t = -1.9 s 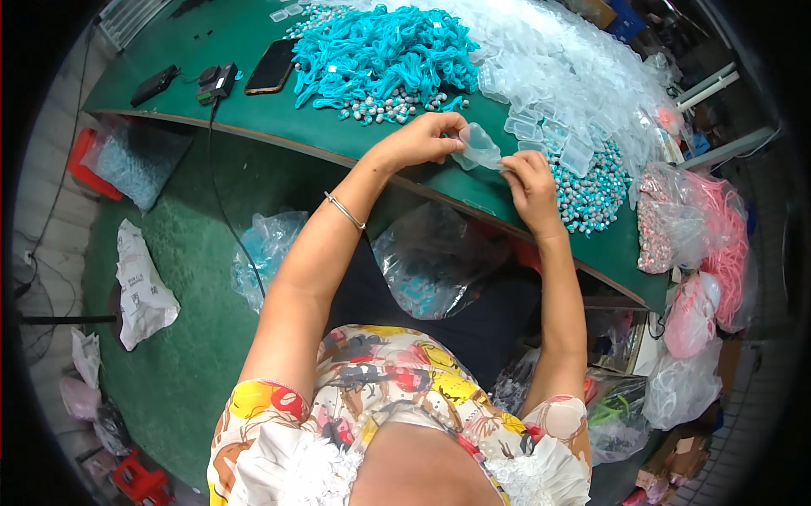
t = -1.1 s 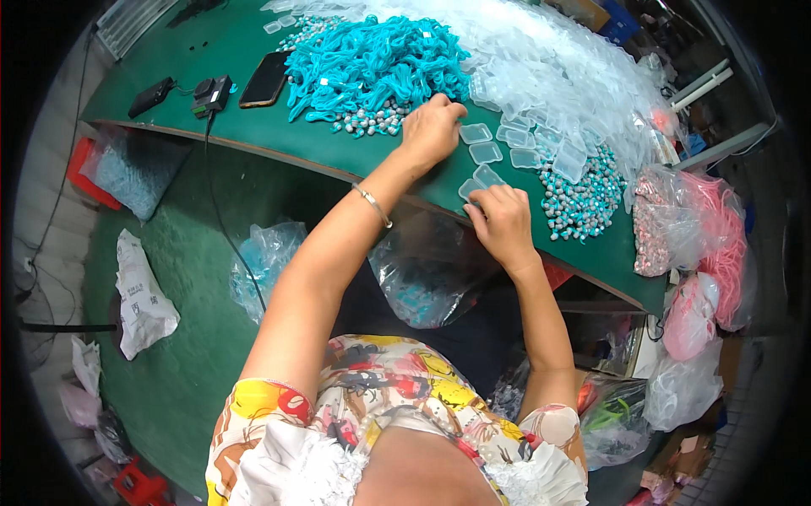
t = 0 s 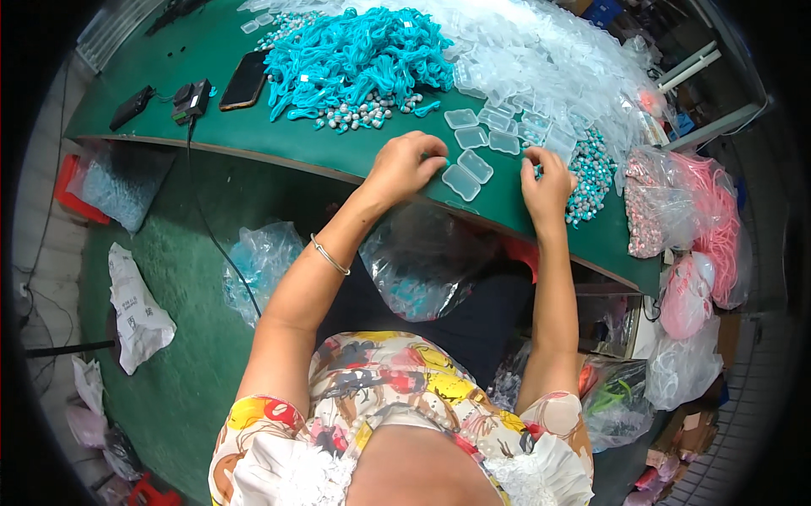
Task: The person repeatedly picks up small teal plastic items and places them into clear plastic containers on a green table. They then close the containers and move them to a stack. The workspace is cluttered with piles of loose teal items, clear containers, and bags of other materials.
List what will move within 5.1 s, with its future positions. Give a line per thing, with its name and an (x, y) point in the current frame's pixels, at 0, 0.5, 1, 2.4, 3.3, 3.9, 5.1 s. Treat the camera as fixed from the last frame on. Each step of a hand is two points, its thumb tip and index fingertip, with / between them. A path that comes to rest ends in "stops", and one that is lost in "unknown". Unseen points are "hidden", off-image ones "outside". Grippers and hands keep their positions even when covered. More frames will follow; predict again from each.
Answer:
clear hinged plastic case: (468, 175) (451, 172) (450, 177) (452, 176) (450, 190) (456, 249) hidden
clear hinged plastic case: (466, 128) (466, 128) (466, 128) (466, 128) (466, 128) (461, 129) (451, 163)
teal cord bundle: (427, 109) (427, 109) (427, 109) (449, 187) (449, 192) (456, 250) hidden
teal and grey earplug: (445, 162) (444, 176) (442, 191) hidden hidden hidden hidden
teal and grey earplug: (535, 168) (457, 186) (456, 190) hidden hidden hidden hidden
left hand: (440, 162)/(440, 155) (440, 181)/(435, 176) (439, 201)/(434, 181) (440, 196)/(438, 170) (443, 200)/(442, 181) (450, 260)/(446, 244) (405, 155)/(403, 145)
right hand: (526, 161)/(526, 157) (454, 185)/(461, 183) (457, 131)/(457, 125) (462, 165)/(469, 153) (454, 199)/(456, 180) (463, 150)/(465, 143) (532, 165)/(536, 157)

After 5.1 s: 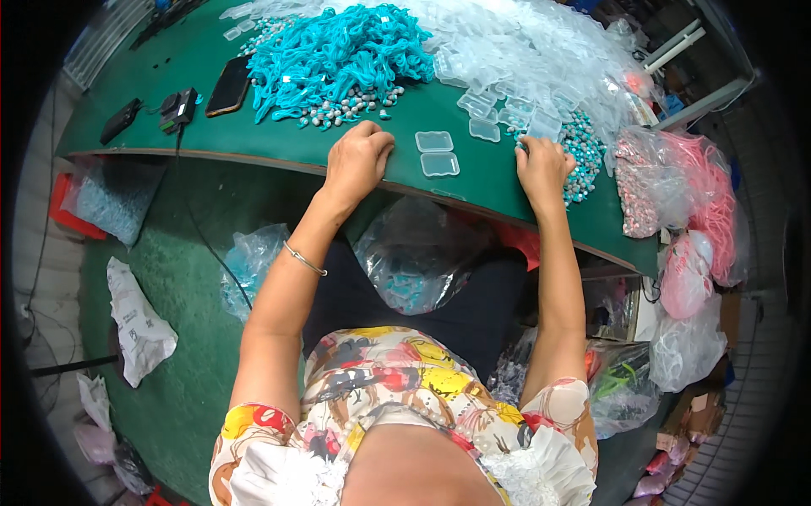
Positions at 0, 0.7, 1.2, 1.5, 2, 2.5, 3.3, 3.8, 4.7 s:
teal cord bundle: hidden hidden hidden hidden (406, 81) (441, 105) (437, 160) (439, 162) hidden
teal and grey earplug: (521, 145) (509, 142) (457, 160) (443, 165) (435, 166) (445, 168) hidden hidden hidden
left hand: (391, 147)/(388, 138) (415, 156)/(416, 146) (432, 165)/(434, 158) (436, 166)/(434, 151) (433, 183)/(430, 152) (434, 182)/(432, 151) (430, 182)/(427, 150) (432, 165)/(428, 149) (410, 150)/(410, 138)
right hand: (520, 150)/(524, 143) (517, 147)/(514, 138) (455, 165)/(461, 157) (451, 164)/(444, 156) (393, 85)/(402, 76) (448, 114)/(448, 109) (451, 139)/(447, 127) (443, 169)/(442, 149) (478, 146)/(479, 143)

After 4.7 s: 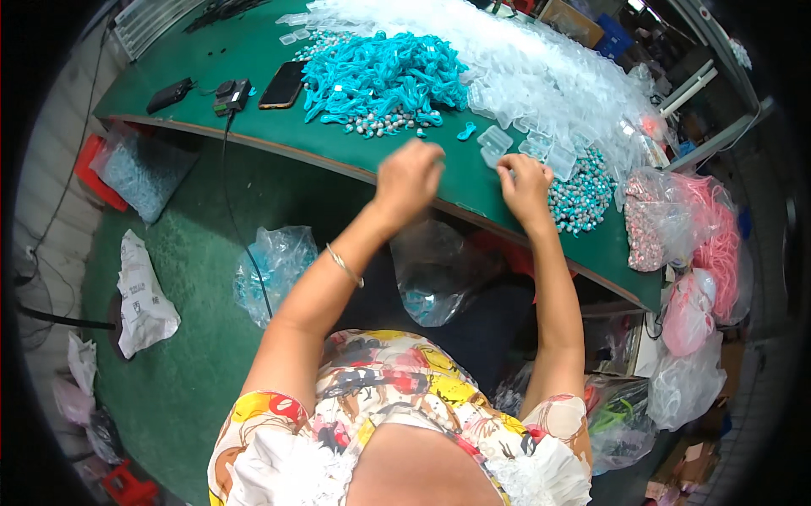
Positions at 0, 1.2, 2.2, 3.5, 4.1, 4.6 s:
clear hinged plastic case: (495, 157) (472, 184) (473, 186) (475, 193) stops
teal cord bundle: (466, 130) (466, 130) (478, 131) (474, 191) stops
teal and grey earplug: hidden (451, 168) (465, 195) hidden hidden hidden
left hand: (439, 166)/(440, 155) (449, 169)/(446, 161) (465, 207)/(465, 177) (468, 200)/(470, 176) stops
right hand: (499, 171)/(500, 168) (483, 197)/(487, 189) (483, 141)/(483, 132) (480, 205)/(482, 181) stops

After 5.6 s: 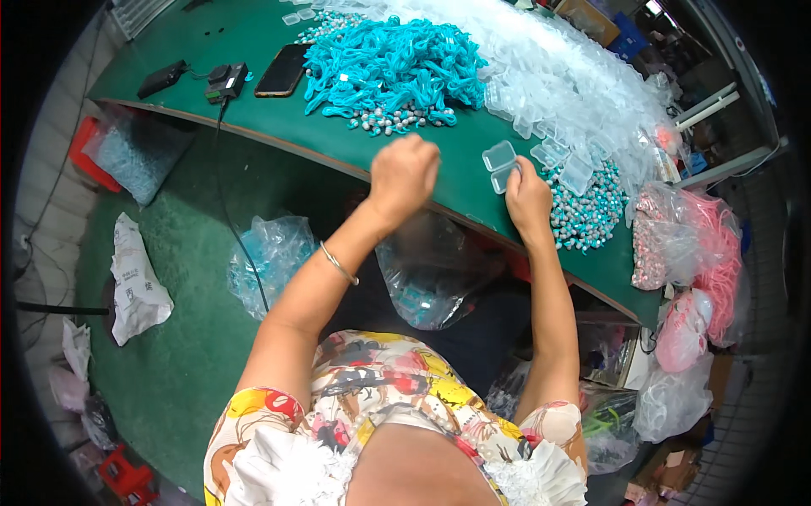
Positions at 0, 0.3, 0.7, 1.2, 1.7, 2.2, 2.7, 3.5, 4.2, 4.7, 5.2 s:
clear hinged plastic case: (503, 167) (490, 175) (490, 175) (490, 175) (490, 175) (490, 175) (490, 175) (489, 172) (473, 179) stops
teal cord bundle: (442, 116) (442, 116) (442, 116) (442, 116) (442, 116) (442, 116) (442, 116) (442, 116) (440, 116) (476, 182) (473, 185)
teal and grey earplug: hidden hidden hidden (455, 169) (476, 178) hidden hidden hidden hidden hidden hidden
teal and grey earplug: hidden hidden (545, 170) (538, 168) (509, 184) (503, 186) (497, 194) (493, 187) (476, 188) hidden hidden
left hand: (435, 159)/(432, 158) (416, 121)/(418, 119) (435, 158)/(429, 154) (449, 169)/(450, 160) (481, 182)/(478, 174) (495, 186)/(499, 184) (494, 195)/(494, 195) (478, 194)/(482, 169) (462, 199)/(464, 174) stops
right hand: (511, 171)/(515, 161) (499, 181)/(509, 175) (545, 176)/(548, 168) (540, 170)/(538, 163) (512, 182)/(510, 181) (509, 189)/(503, 185) (498, 200)/(498, 188) (494, 187)/(494, 181) (449, 121)/(451, 107) (492, 189)/(493, 180) (489, 176)/(487, 167)

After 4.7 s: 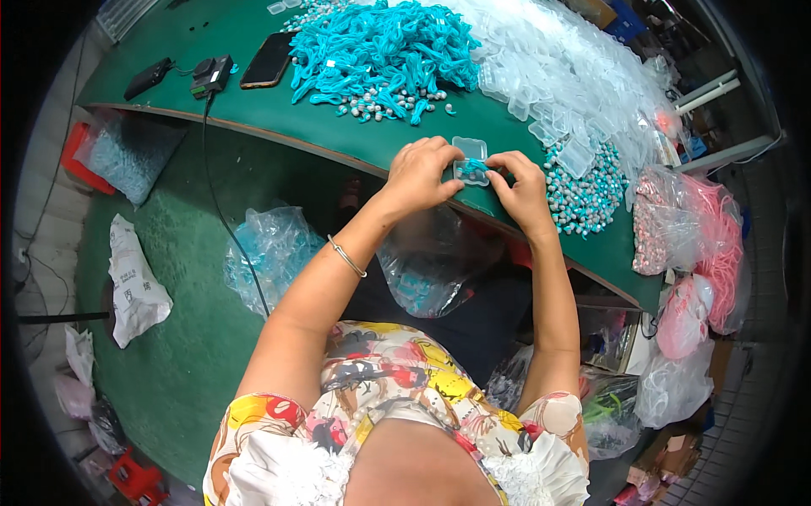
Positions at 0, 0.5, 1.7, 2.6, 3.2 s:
clear hinged plastic case: (470, 162) (471, 162) (488, 227) hidden hidden
clear hinged plastic case: hidden hidden (515, 108) (507, 150) (479, 171)
teal cord bundle: (473, 167) (470, 170) (491, 227) hidden hidden
left hand: (458, 184)/(458, 159) (459, 186)/(460, 157) (478, 232)/(469, 220) (447, 110)/(450, 108) (438, 136)/(436, 130)
right hand: (489, 173)/(490, 165) (487, 160)/(484, 151) (497, 112)/(510, 107) (503, 147)/(517, 125) (547, 166)/(551, 163)

